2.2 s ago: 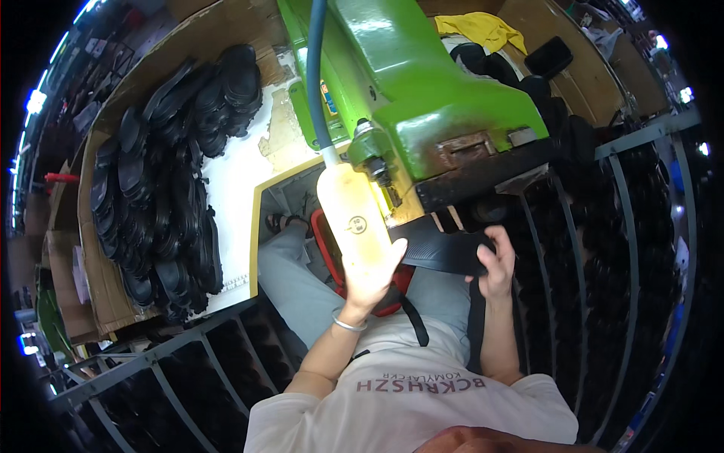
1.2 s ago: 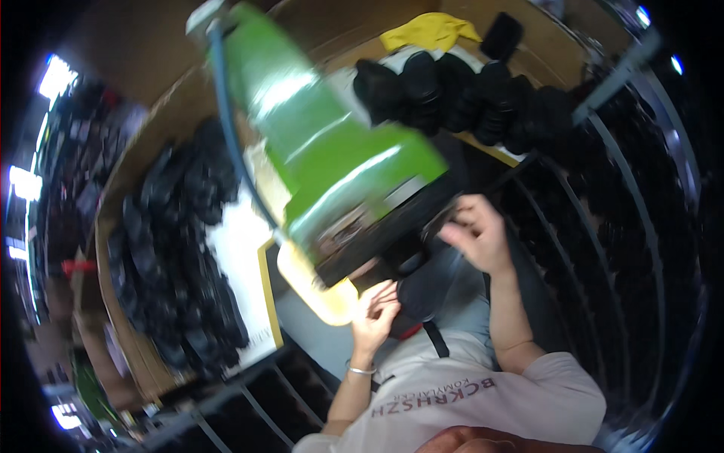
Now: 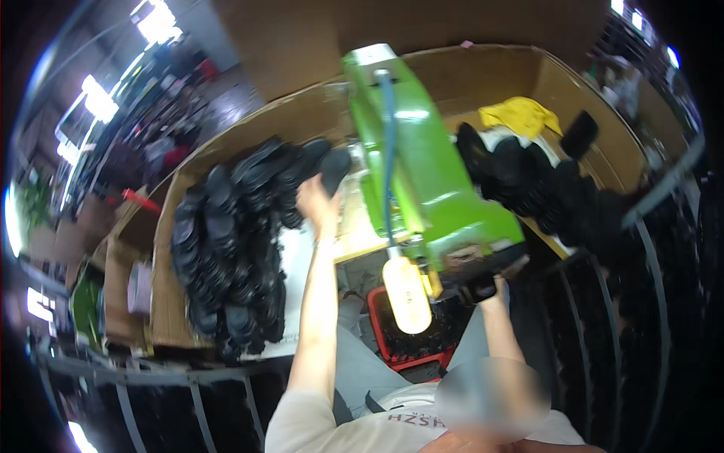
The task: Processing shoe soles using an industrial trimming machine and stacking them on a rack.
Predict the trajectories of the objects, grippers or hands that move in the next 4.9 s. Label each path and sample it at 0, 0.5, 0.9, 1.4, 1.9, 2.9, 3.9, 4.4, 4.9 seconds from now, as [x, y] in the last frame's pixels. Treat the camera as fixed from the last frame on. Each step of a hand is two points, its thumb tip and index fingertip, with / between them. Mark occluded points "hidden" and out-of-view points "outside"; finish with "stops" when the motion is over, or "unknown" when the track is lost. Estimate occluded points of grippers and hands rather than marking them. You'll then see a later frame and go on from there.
black shoe sole: [334, 171] [439, 339] [469, 331] [481, 318] [440, 324] [456, 335] [464, 312] [445, 329] [451, 338]
left hand: [336, 196]/[318, 181] [418, 345]/[391, 306] [476, 316]/[469, 315] [450, 311]/[442, 304] [405, 336]/[398, 326] [440, 312]/[436, 302] [415, 319]/[413, 301] [417, 351]/[406, 349] [444, 332]/[437, 319]
right hand: [476, 253]/[475, 245] [459, 348]/[457, 331] [454, 362]/[456, 343] [503, 325]/[508, 307] [468, 305]/[474, 281] [448, 375]/[448, 354] [498, 284]/[500, 269] [462, 299]/[467, 283] [450, 305]/[468, 290]

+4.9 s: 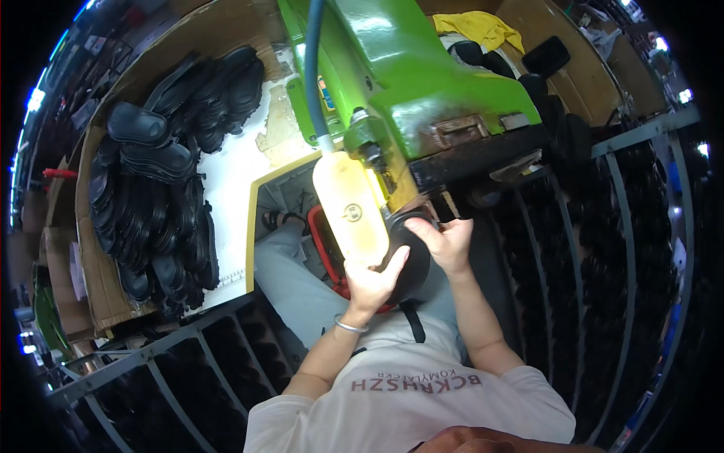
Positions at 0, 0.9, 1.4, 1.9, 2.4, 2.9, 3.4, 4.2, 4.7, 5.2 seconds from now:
black shoe sole: [407, 258] [376, 271] [491, 64] [497, 74] stops
black shoe sole: [138, 125] [138, 125] [138, 125] [138, 125] [123, 132] [187, 141] [410, 265] [439, 238] [383, 247] [405, 262]
left hand: [400, 253]/[390, 238] [363, 259]/[353, 243] [335, 229]/[336, 224] [297, 194]/[298, 192] [168, 123]/[129, 140] [195, 181]/[178, 178] [394, 257]/[378, 224] [394, 237]/[384, 222] [342, 269]/[332, 253] [395, 236]/[388, 222]
right hand: [407, 221]/[427, 203] [390, 241]/[399, 220] [504, 88]/[525, 81] [462, 67]/[487, 60] [443, 97]/[454, 75] [421, 205]/[427, 194] [418, 287]/[414, 263] [469, 240]/[473, 223] [418, 222]/[423, 197] [412, 291]/[414, 270]

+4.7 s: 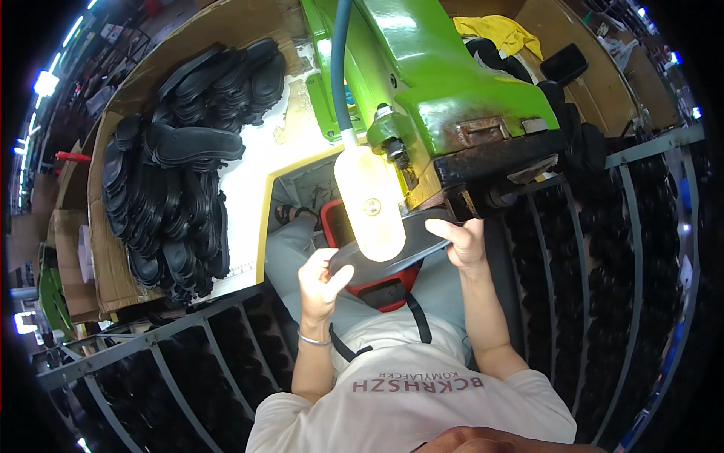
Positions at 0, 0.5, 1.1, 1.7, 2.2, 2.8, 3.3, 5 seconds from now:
black shoe sole: [396, 245] [416, 261] [439, 231] [405, 254] [422, 261] [488, 253] [623, 166] hidden
black shoe sole: [196, 144] [196, 144] [196, 144] [196, 144] [196, 144] [196, 144] [226, 138] [424, 230]
left hand: [353, 265]/[344, 248] [407, 235]/[401, 221] [395, 234]/[388, 216] [387, 282]/[372, 283] [410, 256]/[401, 236] [268, 169]/[255, 166] [225, 179]/[224, 161] [387, 235]/[379, 215]
right hand: [431, 222]/[437, 198] [421, 291]/[424, 270] [489, 196]/[490, 183] [410, 221]/[430, 174] [427, 222]/[452, 211] [527, 220]/[524, 205] [612, 179]/[613, 174] [477, 204]/[483, 177]

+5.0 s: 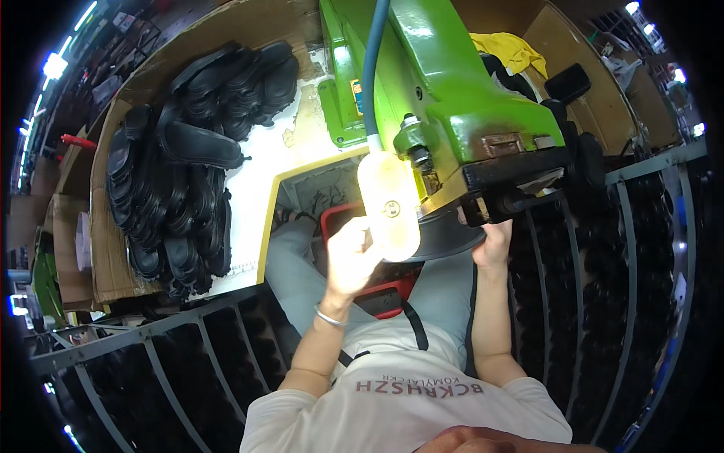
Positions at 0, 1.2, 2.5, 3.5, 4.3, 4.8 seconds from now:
black shoe sole: [430, 236] [372, 255] [398, 247] [438, 258] [371, 261] [471, 242]
left hand: [391, 240]/[384, 221] [332, 257]/[326, 249] [362, 254]/[357, 244] [415, 248]/[409, 232] [342, 283]/[331, 270] [421, 268]/[422, 255]
right hand: [478, 213]/[485, 188] [425, 232]/[431, 195] [448, 230]/[449, 211] [458, 276]/[458, 268] [405, 231]/[420, 220] [495, 224]/[504, 212]

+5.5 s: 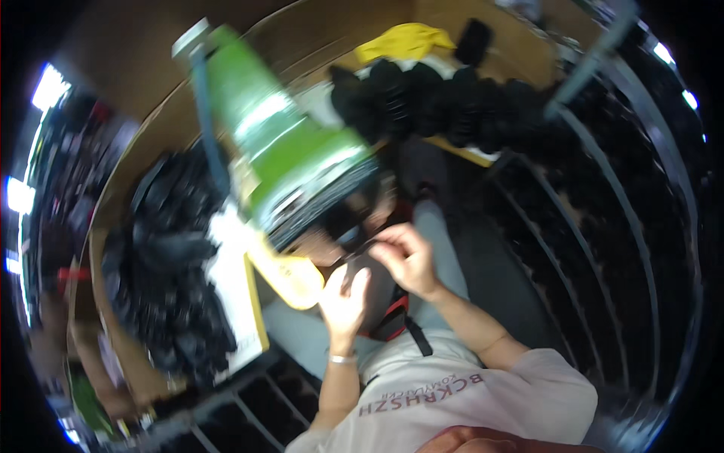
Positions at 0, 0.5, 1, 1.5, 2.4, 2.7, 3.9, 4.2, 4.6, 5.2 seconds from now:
black shoe sole: [520, 104] [520, 104] [534, 96] [523, 104] stops
black shoe sole: [373, 289] [462, 174] [498, 91] [493, 103] stops
black shoe sole: [175, 249] [175, 249] [175, 249] [175, 249] [341, 317] [390, 283] [353, 272] [330, 296] [359, 291] [402, 259]
left hand: [361, 274]/[354, 266] [451, 207]/[441, 186] [507, 107]/[492, 92] [345, 219]/[330, 209] [325, 300]/[294, 293] [387, 279]/[370, 260] [342, 284]/[329, 270] [337, 320]/[329, 313] [372, 263]/[362, 250] [384, 269]/[374, 256]
right hand: [373, 249]/[377, 241] [514, 140]/[517, 136] [517, 117]/[534, 114] [533, 149]/[547, 142] [385, 305]/[380, 260] [405, 313]/[395, 289] [406, 237]/[409, 214] [362, 261]/[359, 235] [378, 281]/[377, 261] [456, 236]/[455, 221]

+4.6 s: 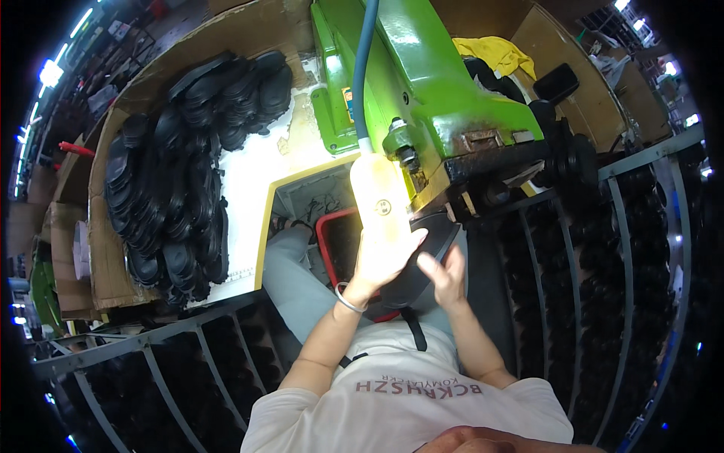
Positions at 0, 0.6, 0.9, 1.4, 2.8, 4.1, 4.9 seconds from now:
black shoe sole: [416, 260] [462, 246] [443, 237] [389, 257] [546, 117] stops
left hand: [418, 239]/[413, 223] [426, 250]/[420, 233] [399, 237]/[396, 222] [358, 277]/[347, 272] [309, 224]/[313, 226] [270, 113]/[253, 113] [285, 108]/[287, 89]
right hand: [417, 258]/[421, 239] [501, 246]/[503, 233] [486, 208]/[487, 198] [409, 232]/[420, 197] [537, 122]/[548, 120] [432, 225]/[438, 212] [438, 248]/[442, 237]

